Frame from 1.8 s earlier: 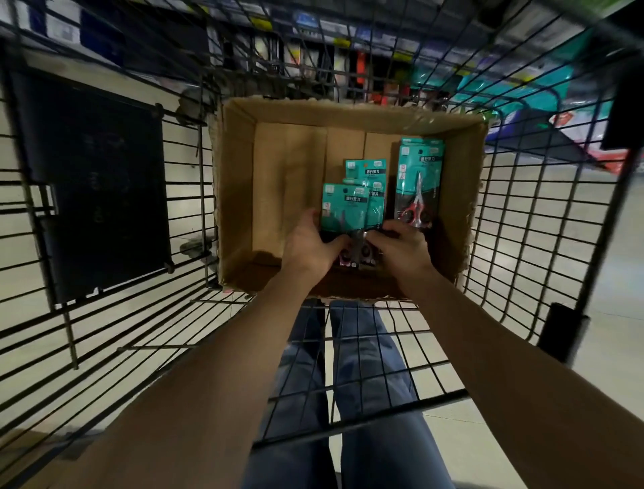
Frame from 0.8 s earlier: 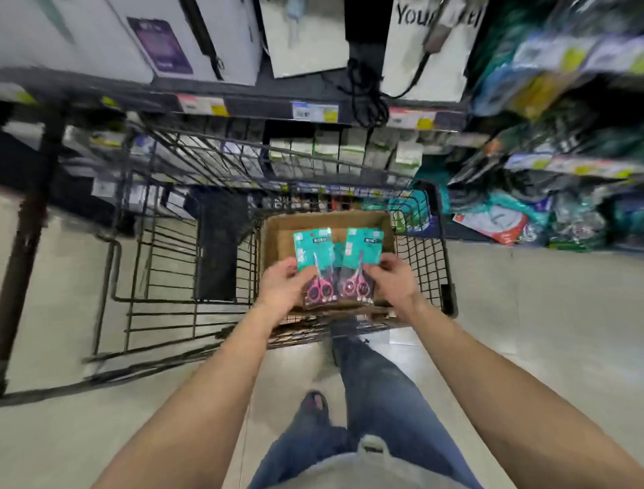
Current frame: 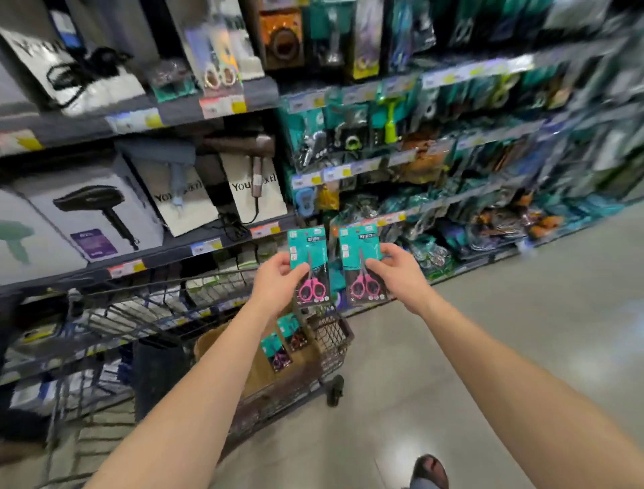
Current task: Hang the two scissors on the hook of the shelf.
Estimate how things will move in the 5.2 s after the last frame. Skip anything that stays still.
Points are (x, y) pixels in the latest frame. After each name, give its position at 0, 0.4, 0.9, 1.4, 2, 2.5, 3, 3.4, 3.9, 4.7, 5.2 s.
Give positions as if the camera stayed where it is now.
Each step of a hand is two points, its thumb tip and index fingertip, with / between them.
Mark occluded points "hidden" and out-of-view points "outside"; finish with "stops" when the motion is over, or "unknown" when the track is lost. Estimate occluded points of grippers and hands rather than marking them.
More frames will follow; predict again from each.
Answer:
pink scissors in teal pack: (309, 266) (444, 197) (526, 130) (520, 73) (508, 50) (507, 40) (512, 39) (519, 36) (517, 38) (513, 42) (510, 43)
pink scissors in teal pack: (362, 264) (502, 198) (583, 130) (564, 71) (535, 39) (534, 28) (532, 19) (537, 12) (534, 16) (541, 12) (524, 19)
left hand: (307, 266)/(303, 261) (441, 196)/(435, 193) (527, 126)/(517, 126) (521, 67)/(514, 67) (509, 46)/(504, 45) (508, 37)/(502, 37) (512, 35)/(507, 36) (518, 33)/(515, 32) (518, 34)/(512, 34) (513, 38)/(508, 38) (510, 40)/(506, 39)
right hand: (365, 262)/(366, 255) (508, 192)/(504, 199) (592, 123)/(590, 126) (572, 61)/(568, 63) (541, 31)/(537, 35) (542, 17)/(534, 26) outside/(534, 2) outside/(535, 10) outside/(535, 16) outside outside

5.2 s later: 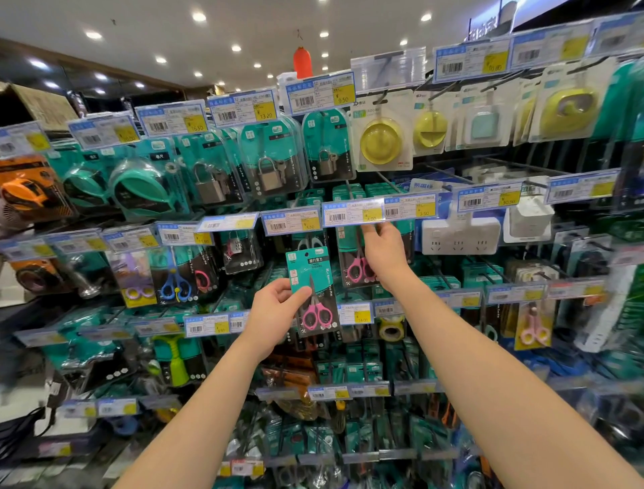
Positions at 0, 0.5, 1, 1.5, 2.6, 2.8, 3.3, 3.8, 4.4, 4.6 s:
pink scissors in teal pack: (312, 290) (313, 292) (311, 292) (312, 292) (312, 289) (313, 285) (319, 278) (341, 273) (351, 250) (355, 252)
left hand: (306, 288)/(307, 283) (307, 288)/(307, 284) (305, 287)/(305, 283) (304, 286)/(304, 283) (305, 285)/(305, 281) (307, 280)/(307, 277) (311, 274)/(311, 271) (332, 267)/(333, 264) (345, 258)/(345, 261) (347, 259)/(347, 260)
right hand: (364, 217)/(361, 224) (359, 217)/(364, 235) (359, 218)/(360, 231) (361, 219)/(364, 237) (358, 227)/(359, 234) (358, 222)/(359, 233) (370, 227)/(367, 233) (345, 243)/(352, 241) (354, 219)/(350, 216) (358, 219)/(355, 219)

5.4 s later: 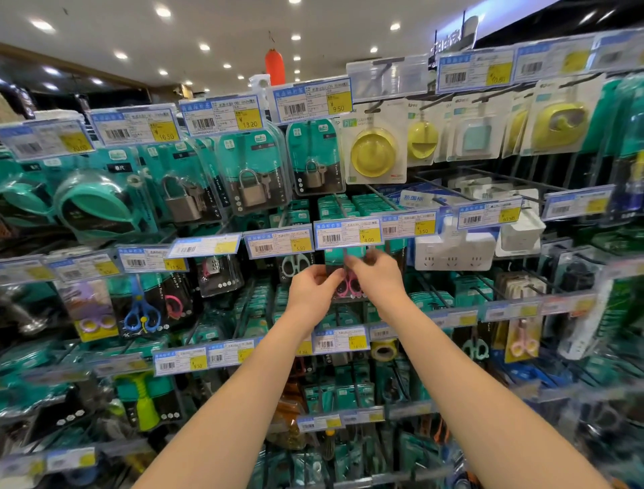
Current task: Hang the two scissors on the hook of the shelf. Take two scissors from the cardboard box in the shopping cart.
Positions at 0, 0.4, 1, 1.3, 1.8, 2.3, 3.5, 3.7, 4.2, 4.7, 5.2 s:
left hand: (342, 268)/(339, 272) (330, 278)/(322, 272) (239, 361)/(237, 341) outside outside outside outside outside outside outside outside
right hand: (347, 252)/(356, 259) (342, 262)/(352, 272) (267, 360)/(262, 340) outside outside outside outside outside outside outside outside

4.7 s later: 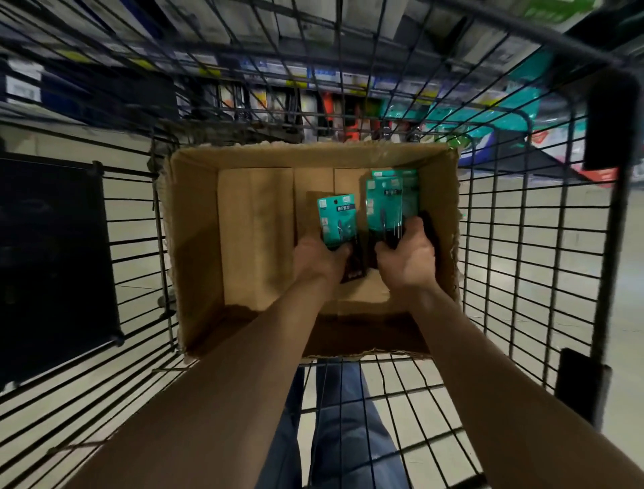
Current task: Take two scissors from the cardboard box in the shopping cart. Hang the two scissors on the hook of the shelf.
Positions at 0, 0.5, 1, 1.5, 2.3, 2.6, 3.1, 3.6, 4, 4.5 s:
pink scissors in teal pack: (341, 236) (301, 270) (371, 409) hidden hidden hidden hidden hidden hidden hidden
red scissors in teal pack: (385, 217) (392, 263) (589, 449) hidden hidden hidden hidden hidden hidden hidden
left hand: (347, 244)/(327, 235) (300, 279)/(282, 267) outside/(342, 426) unknown
right hand: (384, 240)/(400, 221) (401, 254)/(400, 248) outside/(600, 465) unknown

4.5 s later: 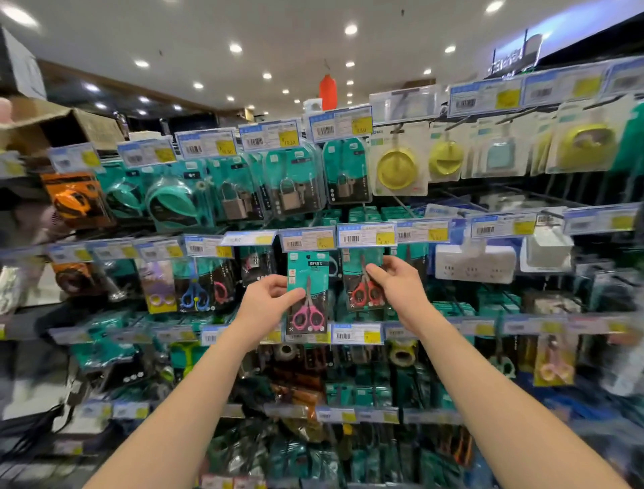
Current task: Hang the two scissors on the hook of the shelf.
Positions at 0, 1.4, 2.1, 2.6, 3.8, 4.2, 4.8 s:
pink scissors in teal pack: (308, 294) (359, 289) (362, 275) (366, 274) (367, 272) (367, 274) (371, 265)
left hand: (302, 289)/(299, 286) (353, 286)/(349, 280) (353, 280)/(348, 277) (357, 280)/(354, 279) (357, 283)/(353, 279) (357, 284)/(353, 281) (359, 273)/(353, 269)
right hand: (366, 260)/(371, 259) (363, 290)/(363, 282) (370, 272)/(374, 273) (375, 268)/(374, 277) (366, 238)/(365, 248) (369, 241)/(365, 251) (378, 279)/(385, 280)

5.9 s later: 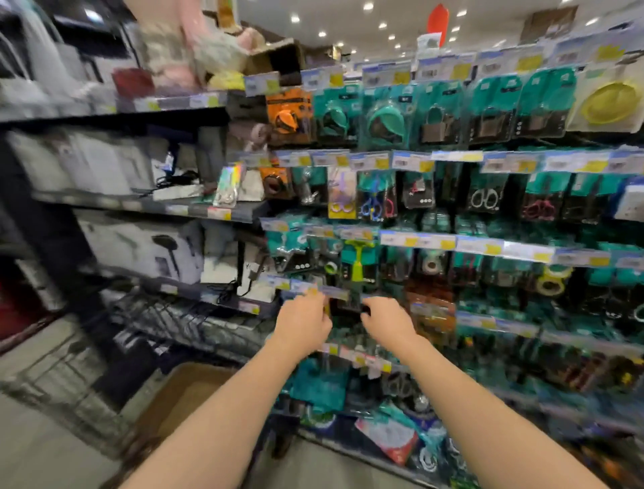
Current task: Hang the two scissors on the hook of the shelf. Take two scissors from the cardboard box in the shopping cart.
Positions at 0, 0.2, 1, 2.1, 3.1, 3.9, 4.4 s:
pink scissors in teal pack: hidden hidden (240, 408) (240, 408) (233, 408) (241, 389) (239, 392)
left hand: (326, 313)/(323, 308) (223, 368)/(218, 359) (172, 373)/(169, 371) (171, 392)/(171, 396) (203, 409)/(207, 408) (232, 411)/(235, 398) (234, 407)/(234, 407)
right hand: (366, 312)/(361, 308) (275, 357)/(278, 357) (217, 373)/(222, 375) (209, 392)/(213, 395) (227, 412)/(245, 406) (240, 388)/(241, 386) (240, 391)/(242, 388)

